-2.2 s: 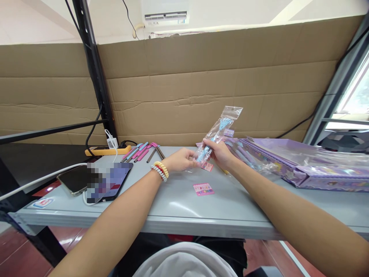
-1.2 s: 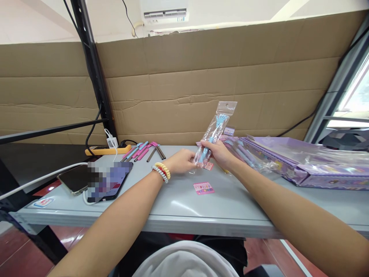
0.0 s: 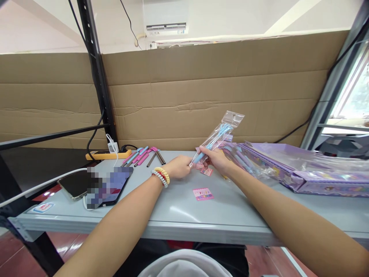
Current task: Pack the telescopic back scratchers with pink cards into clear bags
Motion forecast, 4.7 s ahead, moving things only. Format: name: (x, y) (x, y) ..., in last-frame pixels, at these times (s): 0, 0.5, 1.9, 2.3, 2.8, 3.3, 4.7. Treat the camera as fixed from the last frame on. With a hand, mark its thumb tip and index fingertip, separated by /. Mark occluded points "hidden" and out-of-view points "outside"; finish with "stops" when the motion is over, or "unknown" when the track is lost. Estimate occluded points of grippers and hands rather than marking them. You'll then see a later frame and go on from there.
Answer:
blue back scratcher in clear bag: (214, 139) (217, 139) (201, 147) (200, 147) (196, 150) (192, 157) (188, 160)
left hand: (197, 167)/(197, 172) (198, 175)/(201, 168) (183, 159)/(180, 162) (182, 158)/(178, 163) (180, 158)/(176, 163) (177, 160)/(171, 163) (169, 162)/(167, 162)
right hand: (199, 147)/(197, 154) (200, 146)/(200, 154) (203, 147)/(212, 157) (211, 145)/(211, 142) (215, 144)/(211, 141) (210, 150)/(205, 152) (206, 163)/(204, 156)

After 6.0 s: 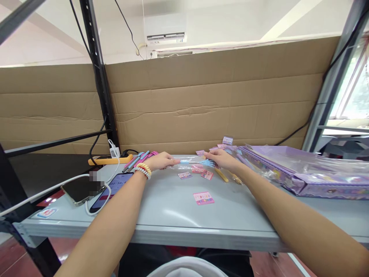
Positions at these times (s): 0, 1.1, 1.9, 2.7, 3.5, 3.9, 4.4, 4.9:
blue back scratcher in clear bag: (194, 163) (192, 167) (190, 164) (189, 139) (215, 147) (219, 142) (222, 141) (210, 144)
left hand: (181, 163)/(170, 167) (180, 160)/(167, 163) (179, 154)/(167, 161) (169, 142)/(164, 153) (191, 160)/(187, 163) (196, 162)/(193, 156) (189, 169)/(198, 155) (198, 168)/(195, 170)
right hand: (203, 153)/(211, 162) (202, 157)/(214, 169) (200, 168)/(209, 166) (201, 153)/(207, 155) (206, 149)/(208, 156) (196, 156)/(199, 162) (203, 153)/(205, 156) (197, 164)/(198, 167)

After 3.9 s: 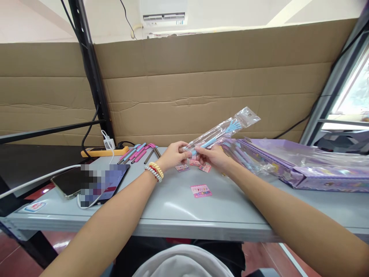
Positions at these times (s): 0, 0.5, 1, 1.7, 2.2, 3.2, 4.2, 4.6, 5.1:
blue back scratcher in clear bag: (220, 134) (223, 133) (210, 135) (211, 134) (209, 135) (207, 137) (190, 130) (192, 132) (194, 136)
pink card: (201, 191) (201, 191) (201, 191) (201, 191) (201, 191) (201, 191) (198, 185) (197, 184) (194, 164)
left hand: (194, 154)/(191, 149) (187, 162)/(196, 147) (197, 161)/(194, 163) (198, 158)/(189, 158) (194, 162)/(189, 162) (196, 166)/(192, 167) (184, 154)/(178, 159) (185, 155)/(179, 161) (186, 158)/(181, 163)
right hand: (195, 148)/(197, 155) (202, 145)/(204, 149) (195, 157)/(196, 160) (192, 158)/(197, 162) (192, 163)/(196, 165) (193, 170)/(195, 168) (196, 191)/(194, 178) (198, 193)/(195, 178) (196, 171)/(201, 167)

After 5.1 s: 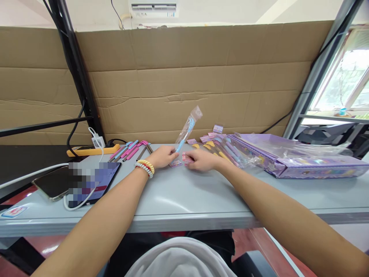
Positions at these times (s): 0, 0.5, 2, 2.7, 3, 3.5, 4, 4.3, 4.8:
blue back scratcher in clear bag: (187, 132) (190, 138) (194, 142) (193, 143) (192, 143) (196, 142) (198, 142) (197, 142) (193, 143)
pink card: (187, 159) (203, 133) (223, 125) (217, 127) (215, 128) (223, 123) (224, 122) (219, 123) (213, 127)
right hand: (189, 166)/(193, 162) (201, 135)/(206, 138) (223, 125)/(223, 126) (215, 131)/(221, 131) (214, 129)/(214, 129) (223, 123)/(222, 126) (225, 123)/(225, 123) (219, 124)/(223, 124) (216, 126)/(214, 125)

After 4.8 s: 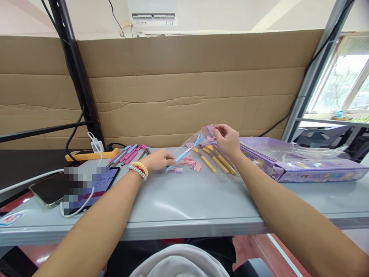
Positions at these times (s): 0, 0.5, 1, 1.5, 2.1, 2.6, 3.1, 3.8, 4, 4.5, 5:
blue back scratcher in clear bag: (192, 147) (192, 147) (191, 149) (192, 150) (192, 151) (193, 152) (192, 153) stops
pink card: (211, 131) (208, 132) (209, 135) (206, 138) (208, 136) (210, 139) (209, 139) (209, 139) (209, 138) (210, 139) (210, 141)
left hand: (176, 163)/(166, 166) (175, 164)/(166, 166) (175, 164)/(167, 167) (176, 165)/(170, 170) (176, 166)/(172, 170) (176, 166)/(173, 170) (175, 166)/(171, 171) (176, 167)/(175, 170) (176, 167)/(174, 171) (176, 167)/(175, 170) (175, 164)/(174, 167)
right hand: (214, 130)/(213, 129) (210, 134)/(213, 132) (213, 136)/(208, 133) (206, 140)/(208, 137) (206, 136)/(202, 134) (210, 138)/(206, 138) (208, 139)/(204, 139) (207, 139)/(203, 140) (208, 139)/(205, 140) (208, 140)/(206, 142) (210, 130)/(210, 142)

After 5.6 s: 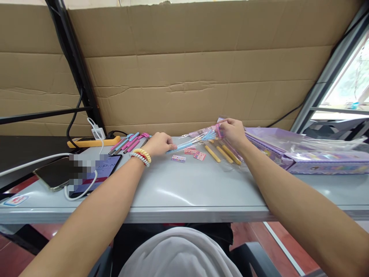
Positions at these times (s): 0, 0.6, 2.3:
blue back scratcher in clear bag: (196, 140) (209, 108) (227, 139)
pink card: (219, 130) (232, 73) (213, 123)
left hand: (176, 147)/(169, 150) (192, 135)/(183, 141) (185, 152)/(181, 154)
right hand: (219, 126)/(218, 125) (183, 150)/(185, 144) (227, 141)/(230, 145)

